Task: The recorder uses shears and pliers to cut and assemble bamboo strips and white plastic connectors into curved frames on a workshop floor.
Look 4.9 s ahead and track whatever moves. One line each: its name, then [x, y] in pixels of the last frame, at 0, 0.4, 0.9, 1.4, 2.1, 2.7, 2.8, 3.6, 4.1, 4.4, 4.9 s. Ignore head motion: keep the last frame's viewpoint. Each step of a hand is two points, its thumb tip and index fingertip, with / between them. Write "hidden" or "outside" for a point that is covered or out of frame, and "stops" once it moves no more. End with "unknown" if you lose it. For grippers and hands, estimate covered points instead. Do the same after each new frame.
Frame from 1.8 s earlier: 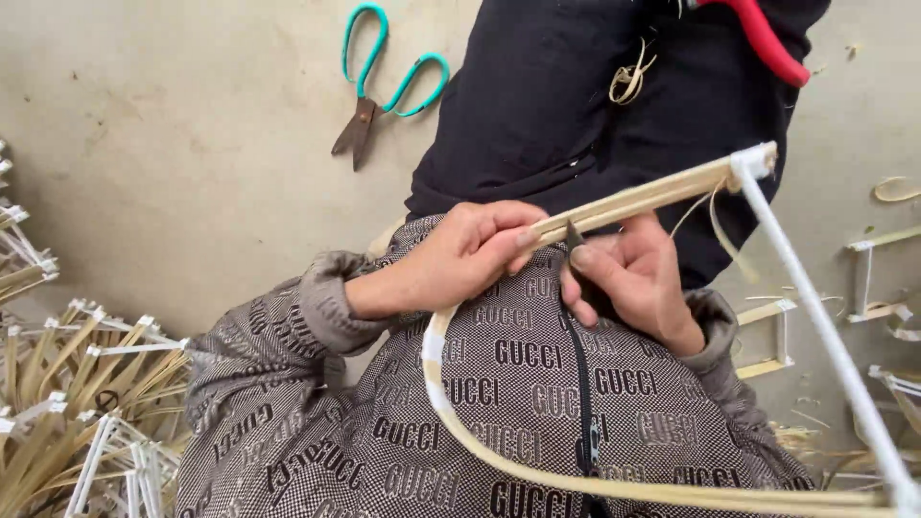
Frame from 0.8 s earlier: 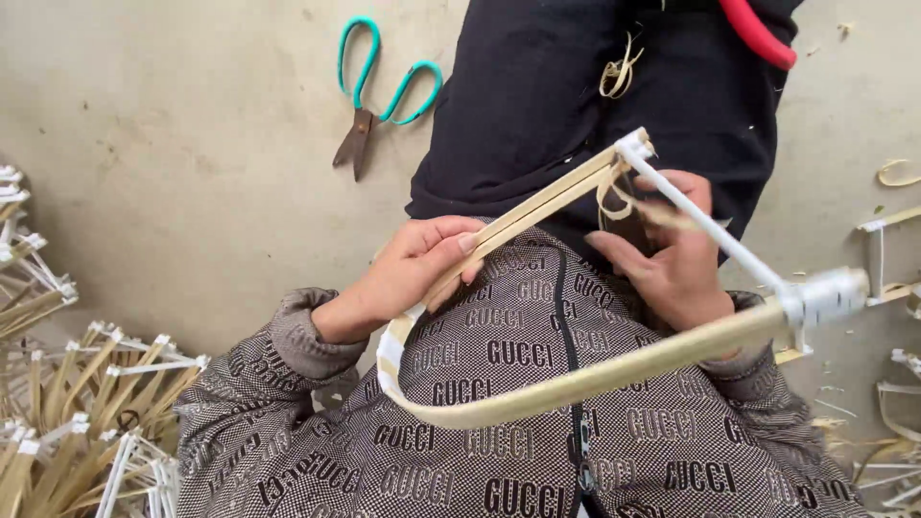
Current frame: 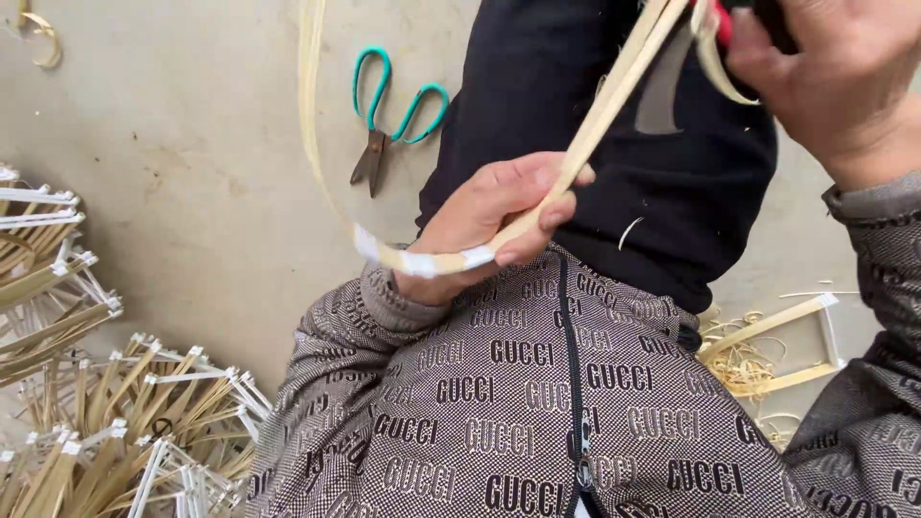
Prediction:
curved bamboo frame with white crossbar: [482, 115] [580, 100] [691, 172] [691, 157] [704, 167] [707, 151] [705, 149] [714, 184] [752, 21] [859, 146] [885, 148]
knife with wooden handle: [691, 58] [664, 207] [634, 255] [650, 242] [632, 267] [626, 265] [641, 245] [682, 229] [627, 204] stops
left hand: [543, 173]/[583, 180] [513, 104]/[542, 72] [537, 124]/[569, 97] [535, 128]/[570, 90] [527, 130]/[558, 96] [526, 134]/[556, 97] [521, 133]/[554, 97] [516, 152]/[547, 118] [468, 142]/[468, 68] [572, 251]/[607, 241] [607, 289]/[661, 296]
right hand: [717, 58]/outside [627, 155]/[606, 130] [568, 180]/[557, 132] [594, 163]/[580, 121] [564, 186]/[550, 141] [555, 196]/[539, 165] [583, 162]/[553, 146] [650, 119]/[616, 100] [709, 117]/[707, 21] [733, 86]/[743, 25] [697, 102]/[692, 74]

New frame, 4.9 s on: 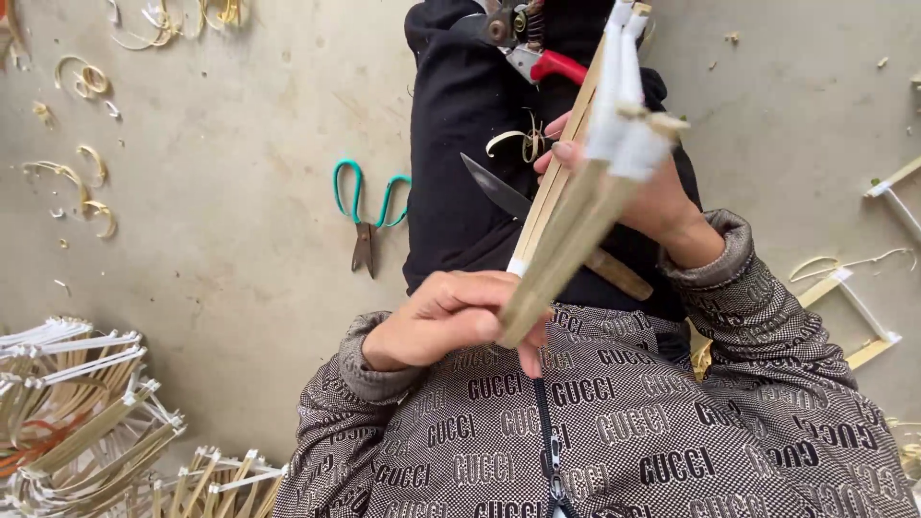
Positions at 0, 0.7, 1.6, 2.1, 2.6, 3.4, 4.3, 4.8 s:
curved bamboo frame with white crossbar: [590, 173] [491, 185] [554, 327] [667, 132] hidden hidden hidden hidden
left hand: [490, 320]/[540, 315] [514, 202]/[525, 180] [495, 227]/[508, 204] [489, 184]/[502, 152] [500, 127]/[498, 115] [484, 114]/[492, 67] [478, 142]/[494, 106] [503, 141]/[505, 120]
right hand: [562, 150]/[554, 130] [555, 157]/[537, 138] [595, 142]/[630, 107] [712, 107]/[674, 112] outside [534, 83]/outside outside unknown

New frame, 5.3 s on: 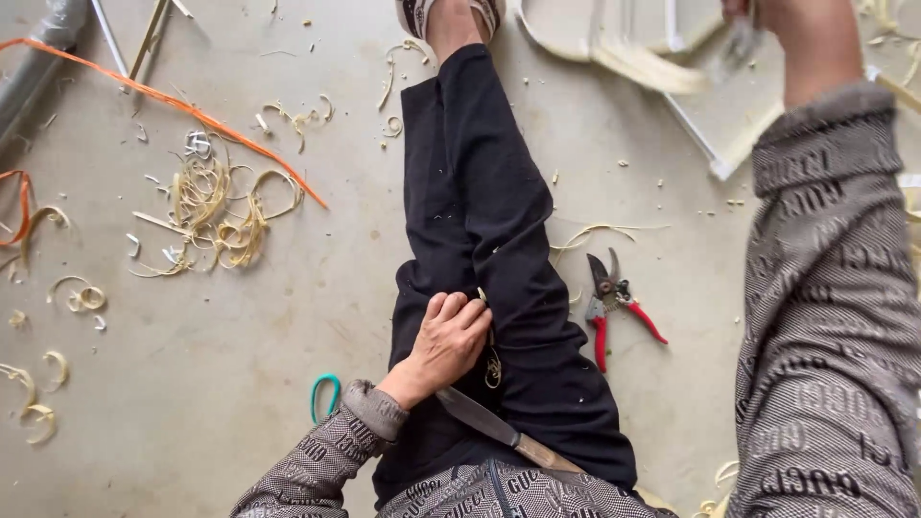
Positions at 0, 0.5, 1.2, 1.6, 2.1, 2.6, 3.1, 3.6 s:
curved bamboo frame with white crossbar: [712, 105] [805, 175] [597, 187] [414, 286] [411, 286] [408, 294] [452, 294] [425, 332]
curved bamboo frame with white crossbar: [731, 112] [819, 177] [619, 180] [444, 283] [521, 247] [531, 190] stops
left hand: [485, 327]/[490, 312] [480, 314]/[489, 294] [481, 288]/[477, 253] [430, 279]/[426, 253] [410, 281]/[411, 260] [461, 303]/[473, 277] [476, 309]/[484, 298] [464, 322]/[466, 293]

